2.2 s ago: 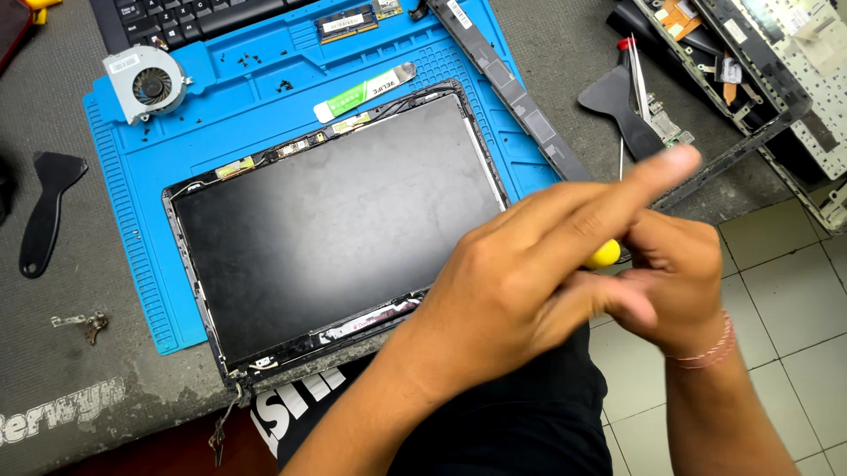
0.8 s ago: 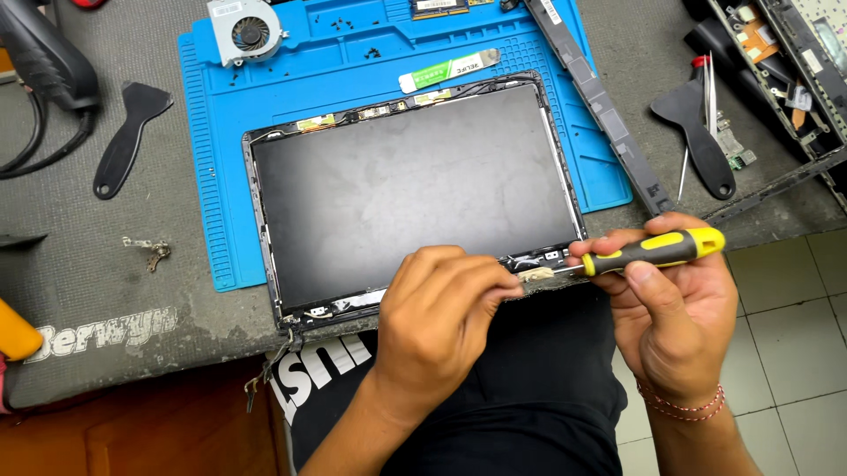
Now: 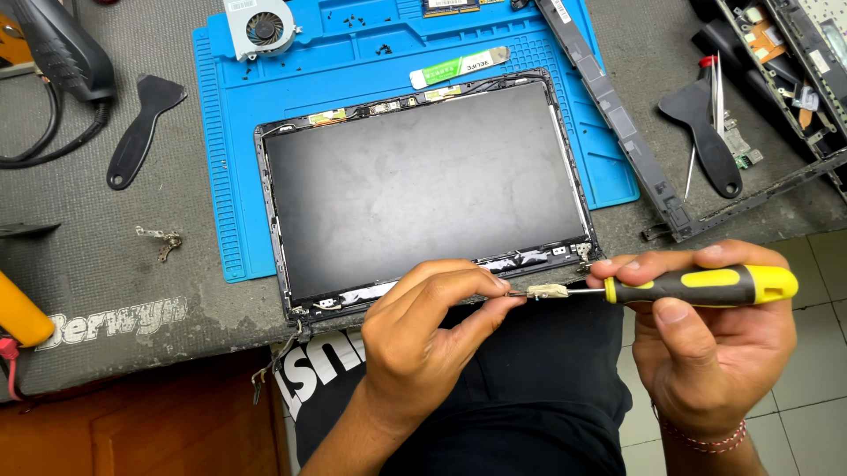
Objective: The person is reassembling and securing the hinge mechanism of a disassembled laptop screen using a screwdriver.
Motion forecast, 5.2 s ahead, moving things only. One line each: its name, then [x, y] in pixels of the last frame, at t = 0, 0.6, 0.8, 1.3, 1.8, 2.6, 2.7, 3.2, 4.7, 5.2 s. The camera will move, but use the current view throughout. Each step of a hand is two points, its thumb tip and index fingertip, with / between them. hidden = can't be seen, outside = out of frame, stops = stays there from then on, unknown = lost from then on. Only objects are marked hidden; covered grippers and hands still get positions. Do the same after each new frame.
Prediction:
yellow and black screwdriver: [675, 287] [686, 304] [693, 287] [717, 294] [717, 301] [716, 309] [720, 273] [666, 232] [688, 246] [661, 235]
left hand: [520, 295]/[493, 286] [531, 298]/[533, 299] [543, 300]/[544, 300] [563, 311]/[535, 288] [553, 305]/[535, 289] [561, 306]/[552, 287] [570, 314]/[547, 274] [532, 265]/[532, 257] [645, 237]/[755, 214] [724, 271]/[736, 174]
right hand: [666, 301]/[705, 261] [661, 308]/[710, 278] [681, 299]/[720, 266] [718, 305]/[762, 265] [712, 310]/[765, 272] [699, 313]/[757, 281] [700, 285]/[745, 246] [630, 239]/[675, 208] [630, 249]/[667, 246] [631, 236]/[665, 237]

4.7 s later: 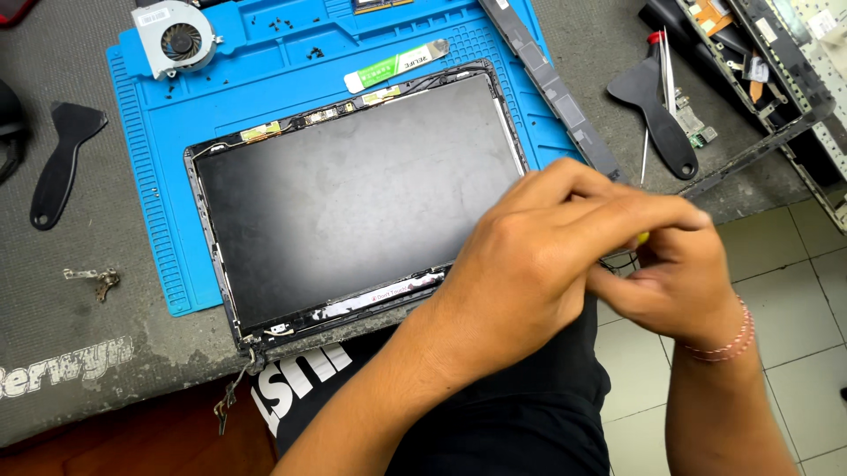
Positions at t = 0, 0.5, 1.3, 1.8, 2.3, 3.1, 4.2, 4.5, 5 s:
yellow and black screwdriver: [639, 241] [611, 231] [623, 236] [620, 238] [662, 229] [640, 287] [647, 197] [596, 215] [598, 190]
laptop screen assembly: [363, 205] [363, 205] [363, 205] [363, 205] [363, 205] [363, 205] [363, 205] [356, 201] [345, 188]
left hand: [591, 238]/[693, 212] [668, 272]/[670, 171] [609, 244]/[678, 193] [617, 225]/[667, 197] [530, 268]/[531, 247] [454, 316]/[454, 304] [275, 327]/[202, 279] [236, 322]/[206, 279] [221, 302]/[190, 261]
right hand: [589, 242]/[623, 238] [587, 230]/[622, 228] [611, 240]/[642, 254] [587, 243]/[615, 254] [639, 244]/[654, 197] [628, 301]/[654, 254] [647, 203]/[630, 193] [599, 213]/[581, 202] [606, 183]/[584, 171]

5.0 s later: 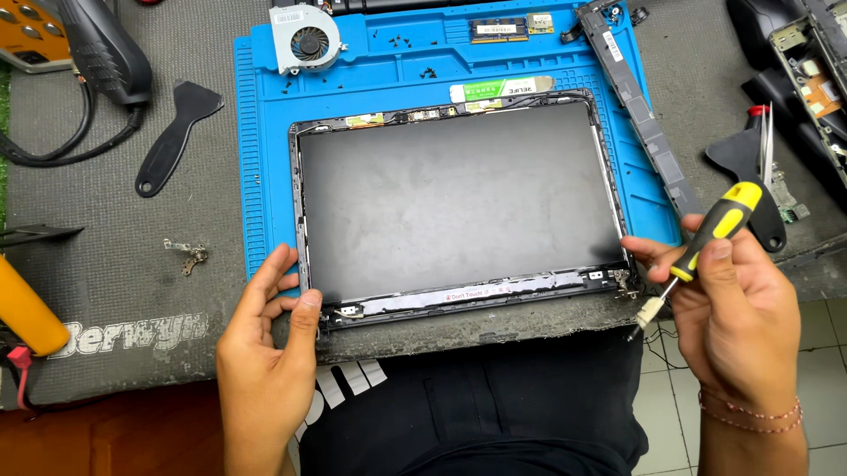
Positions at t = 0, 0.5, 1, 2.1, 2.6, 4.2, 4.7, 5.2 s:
yellow and black screwdriver: [701, 247] [692, 221] [681, 226] [673, 233] [723, 245] [676, 260] hidden hidden
laptop screen assembly: [458, 205] [447, 198] [454, 201] [463, 202] [463, 202] [450, 191] [448, 184] [448, 184]
green and white metal pry tool: [502, 89] [502, 89] [502, 89] [220, 9] [209, 62] stops
left hand: [313, 295]/[285, 250] [318, 291]/[278, 242] [458, 146]/[462, 116] [232, 62]/[210, 20] [430, 168]/[422, 129] [293, 264]/[269, 212] [254, 181]/[249, 176] [232, 172]/[236, 175]
right hand: [714, 242]/[686, 226] [702, 221]/[678, 205] [693, 222]/[668, 212] [692, 226]/[658, 216] [740, 241]/[708, 220] [690, 238]/[667, 225] unknown

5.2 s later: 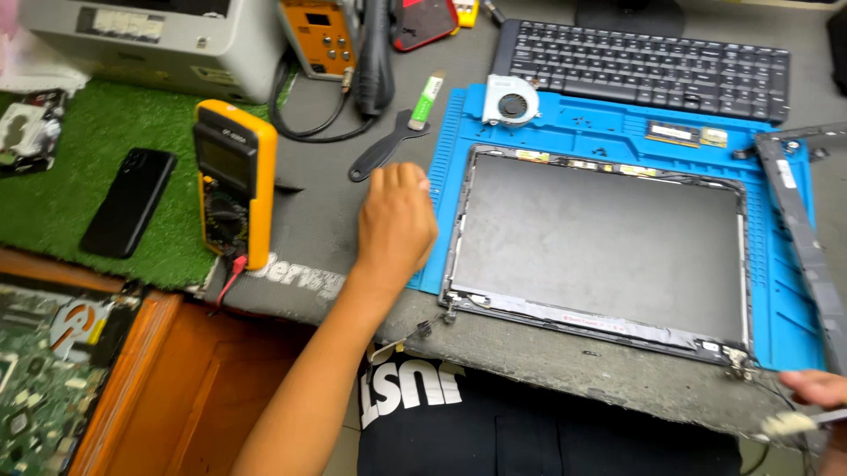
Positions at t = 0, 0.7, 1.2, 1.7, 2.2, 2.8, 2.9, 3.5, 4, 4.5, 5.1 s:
yellow and black screwdriver: hidden [792, 375] [803, 377] [778, 407] [802, 422] [810, 403] [800, 403] [756, 401] [815, 405] outside outside
left hand: [422, 184]/[421, 187] [422, 197]/[427, 198] [488, 255]/[493, 258] [614, 358]/[616, 364] [599, 370]/[606, 378] [520, 344]/[518, 341] [518, 376]/[514, 364] [623, 407]/[612, 380] [620, 360]/[621, 359] [673, 335]/[672, 351] [733, 347]/[732, 353]

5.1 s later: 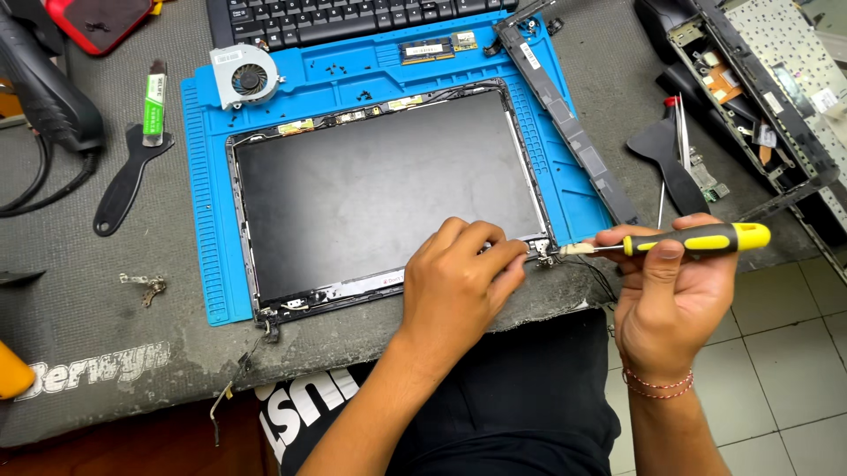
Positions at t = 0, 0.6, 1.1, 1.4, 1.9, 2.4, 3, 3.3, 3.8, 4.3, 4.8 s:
yellow and black screwdriver: [668, 243] [674, 245] [655, 244] [647, 246] [620, 248] [606, 258] [601, 263] [610, 262] [585, 269] [506, 258] [286, 262]
left hand: [520, 250]/[518, 256] [537, 252]/[540, 245] [520, 258]/[523, 254] [511, 267]/[516, 258] [483, 278]/[489, 266] [469, 288]/[474, 279] [458, 289]/[462, 283] [453, 286]/[459, 278] [452, 289]/[458, 279] [402, 309]/[390, 281] [266, 339]/[230, 324]
right hand: [670, 240]/[680, 228] [671, 243]/[680, 232] [653, 244]/[660, 230] [650, 247]/[652, 232] [623, 252]/[625, 232] [604, 263]/[615, 241] [597, 266]/[612, 244] [604, 268]/[619, 243] [576, 273]/[595, 251] [490, 268]/[510, 244] [276, 282]/[285, 252]

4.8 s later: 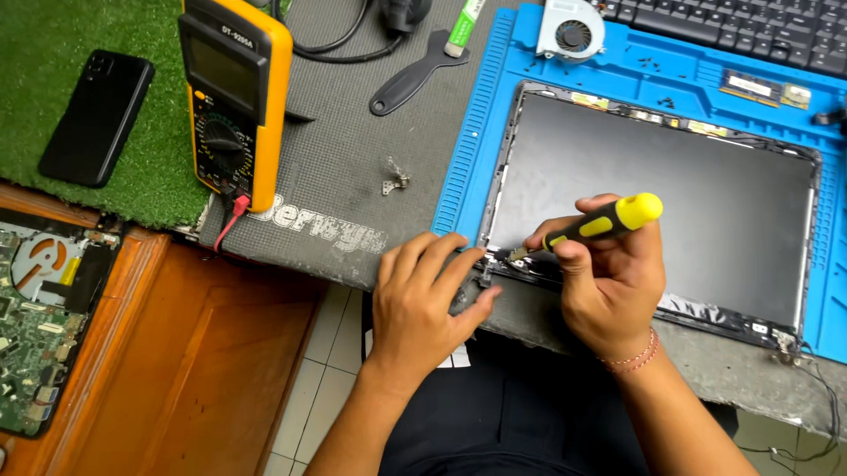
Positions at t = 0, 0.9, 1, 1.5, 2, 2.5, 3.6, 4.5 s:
yellow and black screwdriver: [590, 227] [703, 250] [705, 252] [681, 297] [587, 282] [554, 261] [552, 237] [563, 238]
small metal laptop hinge: [396, 177] [437, 186] [448, 203] [514, 297] [509, 303] [508, 295] [500, 274] [504, 275]
left hand: [497, 282]/[480, 252] [450, 211]/[458, 208] [495, 258]/[503, 255] [526, 324]/[527, 320] [515, 334]/[520, 331] [456, 276]/[469, 268] [485, 291]/[478, 260] [454, 247]/[456, 246]
right hand: [572, 241]/[589, 218] [729, 246]/[711, 234] [729, 250]/[711, 236] [673, 287]/[664, 284] [521, 308]/[568, 297] [516, 285]/[543, 273] [511, 265]/[537, 254] [513, 265]/[529, 257]

